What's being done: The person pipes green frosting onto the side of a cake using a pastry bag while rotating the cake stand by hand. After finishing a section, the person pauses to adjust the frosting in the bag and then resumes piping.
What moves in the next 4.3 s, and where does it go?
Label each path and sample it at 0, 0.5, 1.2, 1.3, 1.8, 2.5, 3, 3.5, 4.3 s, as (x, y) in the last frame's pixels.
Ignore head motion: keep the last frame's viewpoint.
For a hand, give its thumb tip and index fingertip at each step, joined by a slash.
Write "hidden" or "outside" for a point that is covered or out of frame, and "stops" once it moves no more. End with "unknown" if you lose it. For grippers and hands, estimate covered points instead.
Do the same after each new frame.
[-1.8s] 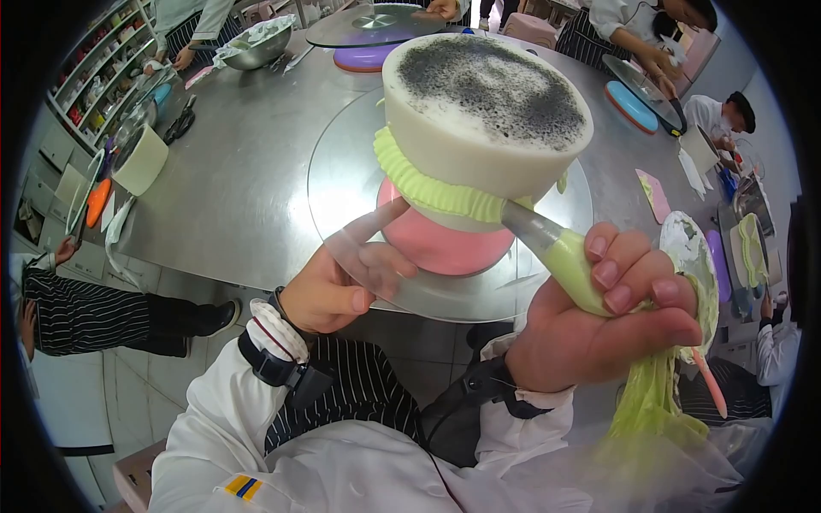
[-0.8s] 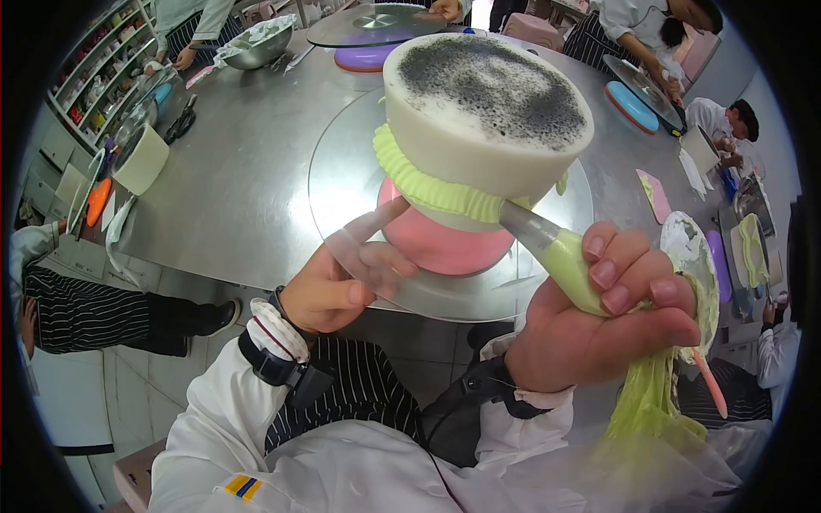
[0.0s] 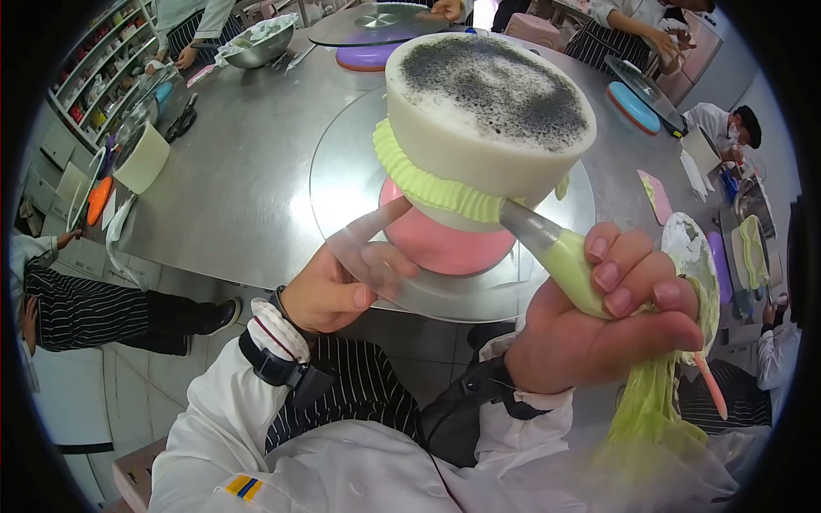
piping bag of green frosting: (580, 272) (577, 271) (580, 270) (579, 270) (577, 270) (582, 271) (611, 275) (596, 274) (663, 301)
left hand: (363, 297)/(400, 216) (364, 297)/(401, 215) (364, 297)/(400, 213) (362, 295)/(398, 213) (368, 291)/(400, 264) (365, 292)/(401, 217) (361, 289)/(401, 253) (361, 291)/(397, 213) (300, 214)/(393, 211)
right hand: (691, 361)/(657, 291) (687, 365)/(656, 288) (688, 364)/(660, 288) (688, 364)/(660, 288) (687, 364)/(656, 290) (690, 363)/(662, 289) (711, 360)/(693, 298) (703, 358)/(674, 293) (742, 342)/(723, 317)

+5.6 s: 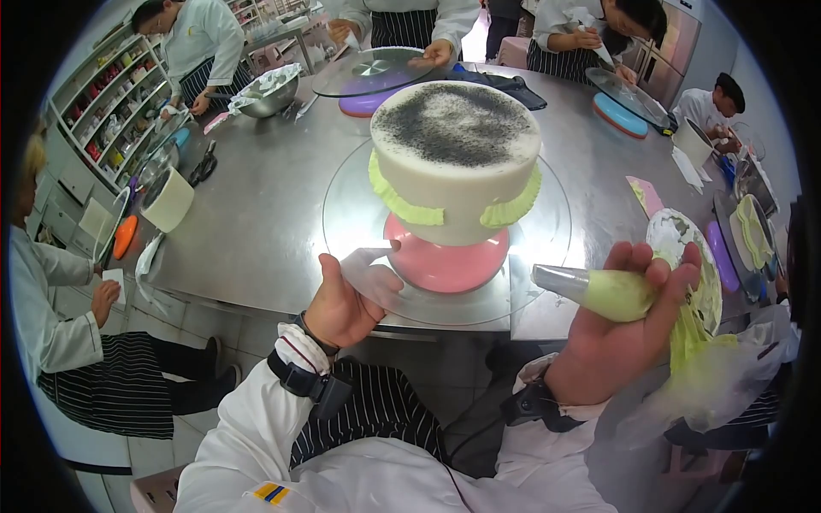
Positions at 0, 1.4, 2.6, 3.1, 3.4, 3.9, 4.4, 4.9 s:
piping bag of green frosting: (618, 294) (580, 285) (573, 291) (559, 285) (555, 285) (557, 274) (560, 270) (605, 275)
left hand: (316, 250)/(394, 246) (336, 270)/(398, 249) (317, 255)/(386, 230) (319, 253)/(381, 226) (322, 250)/(380, 229) (358, 297)/(403, 247) (384, 316)/(410, 247) (324, 252)/(401, 255)
right hand: (697, 277)/(690, 244) (680, 283)/(667, 249) (682, 309)/(654, 275) (672, 305)/(642, 270) (673, 312)/(640, 274) (674, 295)/(642, 255) (672, 284)/(640, 249) (700, 279)/(676, 266)

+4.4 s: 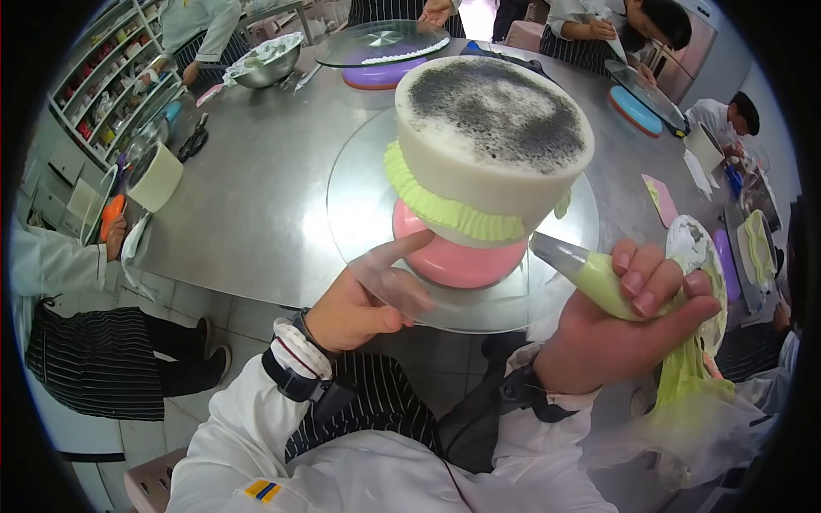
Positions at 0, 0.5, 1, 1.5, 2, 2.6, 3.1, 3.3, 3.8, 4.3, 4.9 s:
piping bag of green frosting: (607, 286) (646, 291) (640, 297) (637, 297) (630, 297) (617, 290) (612, 288) (609, 289) (600, 275) (602, 267) (598, 266)
left hand: (402, 326)/(427, 240) (328, 244)/(415, 247) (327, 251)/(410, 227) (327, 266)/(421, 234) (320, 251)/(406, 220) (328, 254)/(402, 225) (315, 238)/(404, 223) (330, 259)/(421, 238) (389, 317)/(436, 253) (390, 313)/(439, 260) (398, 318)/(440, 261)
right hand: (715, 315)/(693, 276) (735, 309)/(717, 294) (731, 318)/(712, 295) (726, 321)/(717, 286) (723, 317)/(718, 278) (719, 318)/(708, 275) (714, 321)/(708, 276) (714, 326)/(707, 281) (711, 333)/(689, 282) stops

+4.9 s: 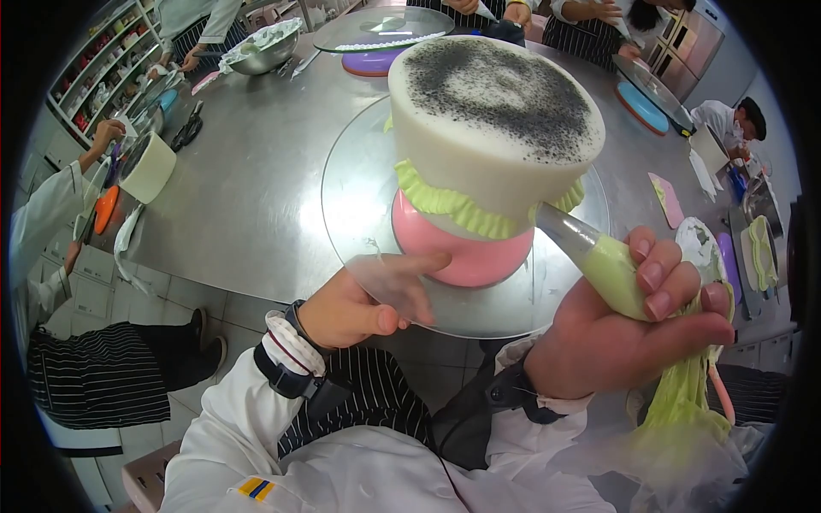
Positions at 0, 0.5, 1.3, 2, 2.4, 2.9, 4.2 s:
left hand: (396, 324)/(442, 260) (392, 321)/(441, 259) (387, 316)/(439, 260) (382, 311)/(437, 259) (375, 308)/(433, 258) (377, 305)/(432, 258) (372, 300)/(430, 256)

